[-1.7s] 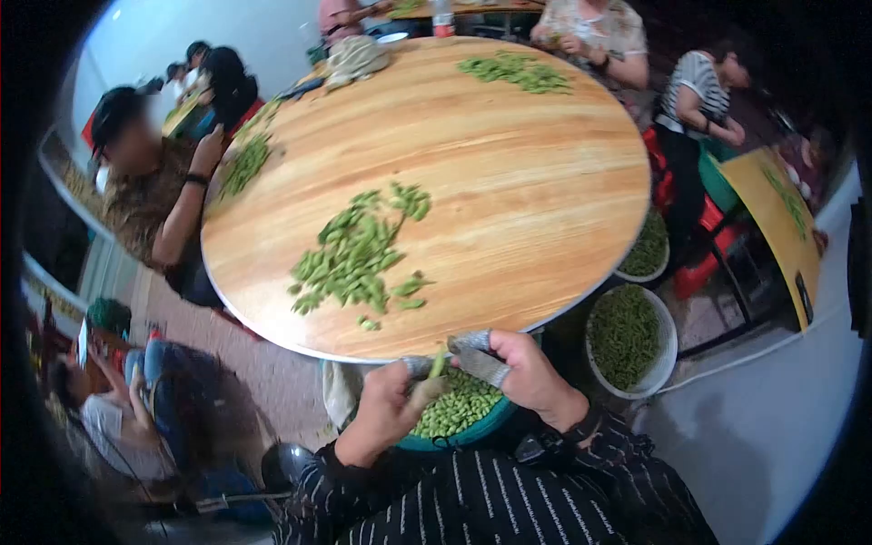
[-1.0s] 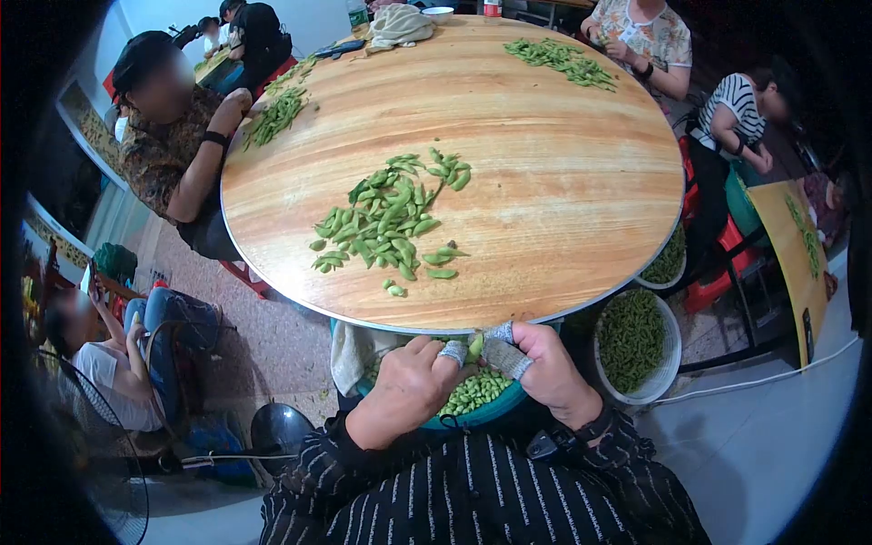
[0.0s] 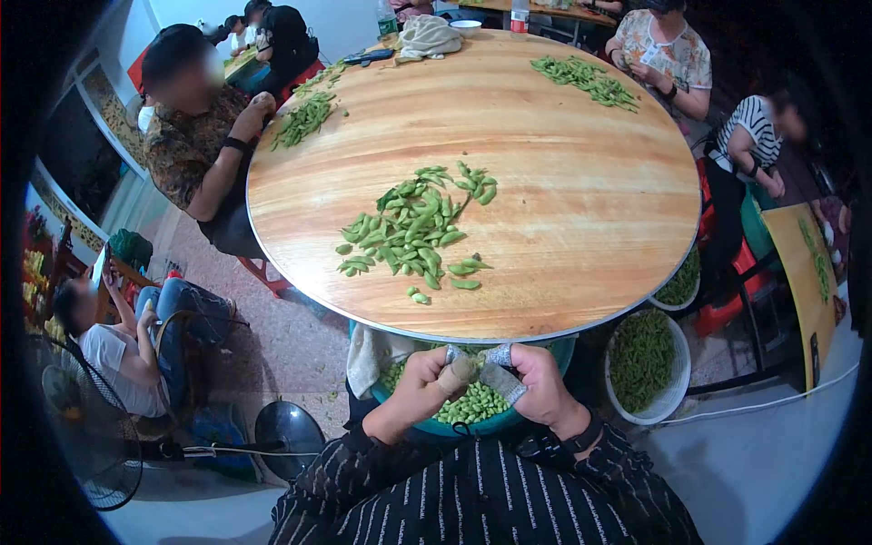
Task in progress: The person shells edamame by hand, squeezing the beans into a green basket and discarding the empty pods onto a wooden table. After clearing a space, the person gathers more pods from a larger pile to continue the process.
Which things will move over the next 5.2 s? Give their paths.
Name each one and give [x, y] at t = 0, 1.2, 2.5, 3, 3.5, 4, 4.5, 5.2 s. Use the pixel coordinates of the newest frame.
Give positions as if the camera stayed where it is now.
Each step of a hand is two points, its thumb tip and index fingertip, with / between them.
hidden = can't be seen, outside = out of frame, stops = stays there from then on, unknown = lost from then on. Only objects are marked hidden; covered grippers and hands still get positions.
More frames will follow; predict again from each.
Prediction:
green edamame pod: [465, 283] [468, 284] [513, 346] [517, 341] [508, 348] [505, 352] [503, 354] [491, 367]
left hand: [471, 367]/[476, 371] [461, 300]/[453, 287] [516, 341]/[521, 354] [512, 344]/[513, 334] [482, 360]/[501, 331] [477, 370]/[488, 345] [472, 367]/[490, 344] [495, 376]/[482, 363]
right hand: [485, 374]/[478, 365] [657, 341]/[661, 330] [531, 347]/[525, 322] [539, 354]/[532, 334] [525, 355]/[515, 349] [525, 349]/[512, 351] [517, 346]/[507, 354] [502, 366]/[495, 363]

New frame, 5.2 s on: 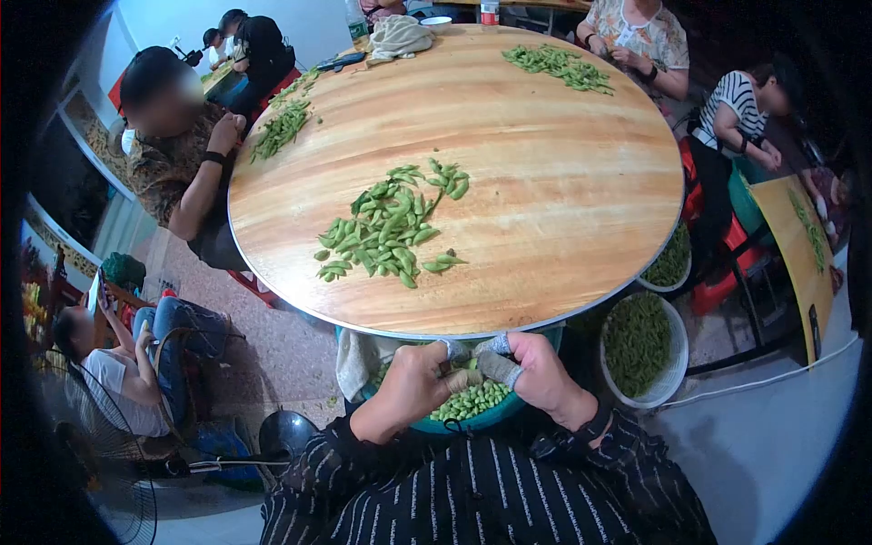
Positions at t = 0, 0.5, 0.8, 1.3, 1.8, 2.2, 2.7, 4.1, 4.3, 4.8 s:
green edamame pod: [436, 266] [436, 266] [436, 266] [436, 266] [436, 266] [438, 266] hidden [466, 348] [461, 355] [457, 361]
left hand: [474, 371]/[461, 358] [455, 364]/[461, 371] [461, 368]/[474, 363] [473, 367]/[469, 350] [451, 364]/[463, 356] [428, 297]/[433, 281] [461, 329]/[455, 314] [467, 366]/[448, 363] [463, 368]/[450, 357] [456, 362]/[461, 359]
right hand: [479, 361]/[473, 358] [473, 377]/[480, 367] [491, 376]/[489, 365] [484, 370]/[483, 361] [566, 346]/[561, 325] [629, 322]/[630, 312] [492, 330]/[483, 314] [473, 348]/[466, 349] [469, 355]/[462, 351] [467, 376]/[471, 367]

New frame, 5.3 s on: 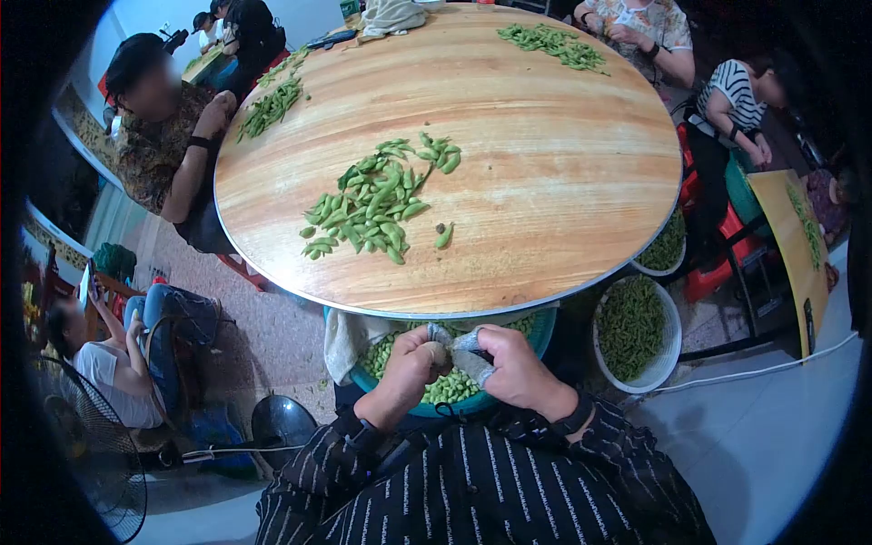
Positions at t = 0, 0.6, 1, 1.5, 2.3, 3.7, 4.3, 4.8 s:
green edamame pod: [444, 237] [453, 235] [455, 252] [455, 252] [469, 316] [465, 335] [458, 346] hidden
left hand: [442, 354]/[452, 347] [447, 249]/[434, 240] [464, 330]/[459, 312] [448, 329]/[453, 317] [469, 319]/[470, 328] [455, 346]/[460, 350] [448, 351]/[461, 347] [407, 357]/[410, 342]
right hand: [466, 362]/[461, 350] [585, 309]/[586, 295] [482, 313]/[469, 299] [486, 317]/[478, 306] [490, 326]/[479, 323] [473, 342]/[462, 333] [478, 349]/[476, 337] [510, 348]/[508, 341]

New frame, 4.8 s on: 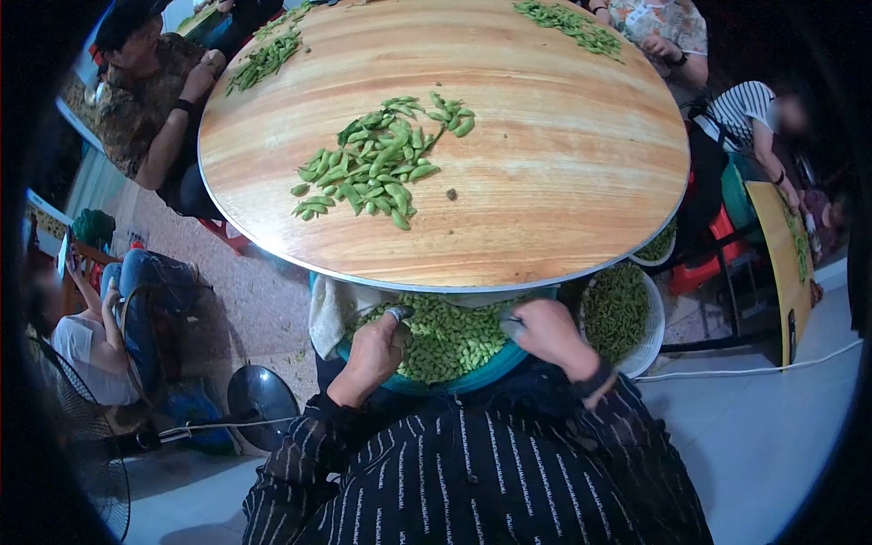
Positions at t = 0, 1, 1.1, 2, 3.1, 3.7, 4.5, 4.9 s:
green plastic basket of shelled beans: [439, 341] [424, 334] [427, 335] [472, 367] stops
green edamame pod: hidden hidden hidden [428, 161] [483, 310] [476, 313] [446, 311] [445, 316]
left hand: [402, 332]/[406, 317] [367, 327]/[371, 315] [365, 331]/[368, 313] [419, 169]/[411, 165] [474, 318]/[477, 311] [481, 328]/[474, 304] [440, 317]/[450, 313] [438, 329]/[454, 310]
right hand: [514, 328]/[512, 320] [481, 308]/[477, 279] [493, 311]/[490, 286] [557, 306]/[556, 286] [490, 320]/[478, 306] [485, 313]/[473, 303] [459, 330]/[462, 316] [465, 325]/[468, 311]

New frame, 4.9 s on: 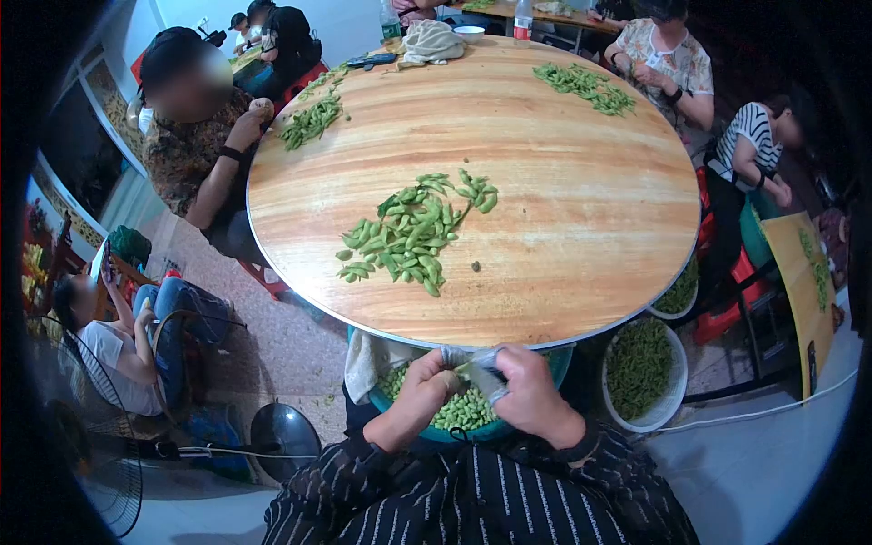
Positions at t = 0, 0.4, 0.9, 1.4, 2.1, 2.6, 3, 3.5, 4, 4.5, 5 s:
green edamame pod: [465, 369] [569, 269] stops
green edamame pods: hidden hidden hidden [411, 237] [498, 360] [496, 376] [489, 381] [490, 370] [484, 366] [488, 369] [479, 362]
left hand: [459, 380]/[473, 365] [411, 249]/[397, 242] [414, 246]/[404, 243] [416, 246]/[409, 240] [485, 372]/[493, 369] [487, 385]/[499, 377] [479, 389]/[497, 381] [486, 383]/[480, 361] [475, 373]/[484, 383] [491, 388]/[489, 378] [470, 365]/[475, 380]
right hand: [481, 377]/[484, 365] [484, 318]/[477, 296] [512, 329]/[509, 314] [501, 357]/[501, 344] [505, 362]/[492, 349] [509, 373]/[499, 371] [503, 371]/[493, 373] [502, 364]/[495, 364] [497, 367]/[487, 360] [498, 370]/[485, 359] [489, 373]/[479, 361]

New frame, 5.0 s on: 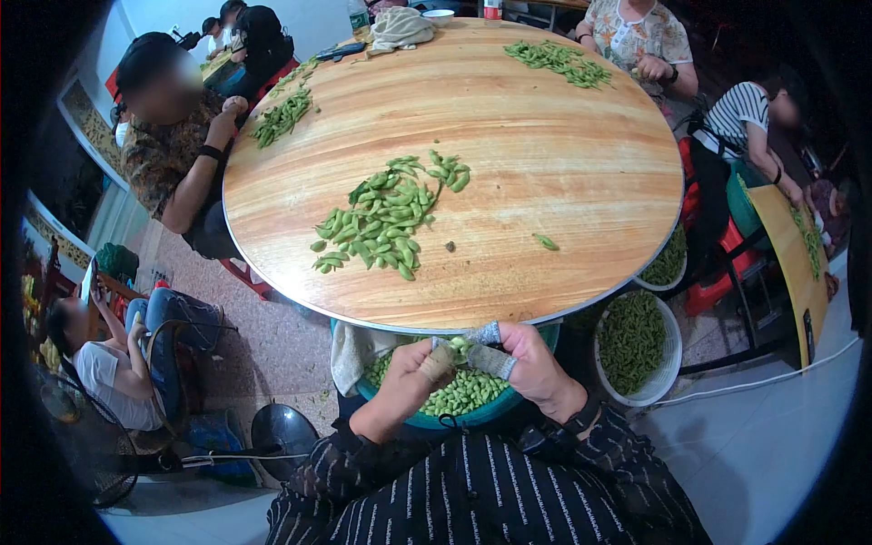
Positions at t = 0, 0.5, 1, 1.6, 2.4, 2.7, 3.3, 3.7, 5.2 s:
green edamame pods: [458, 346] [456, 347] [444, 355] [440, 365] [455, 347] [450, 344] [443, 362] [444, 362] [612, 277]
left hand: [448, 349]/[456, 365] [467, 365]/[471, 361] [458, 370]/[472, 357] [460, 376]/[473, 353] [457, 353]/[458, 344] [462, 349]/[462, 342] [451, 366]/[463, 344] [448, 369]/[465, 354] [448, 343]/[448, 344]
right hand: [468, 357]/[457, 345] [470, 350]/[463, 343] [465, 366]/[459, 351] [463, 375]/[462, 356] [473, 349]/[469, 334] [472, 356]/[466, 340] [471, 374]/[472, 362] [466, 374]/[459, 356] [477, 342]/[463, 343]

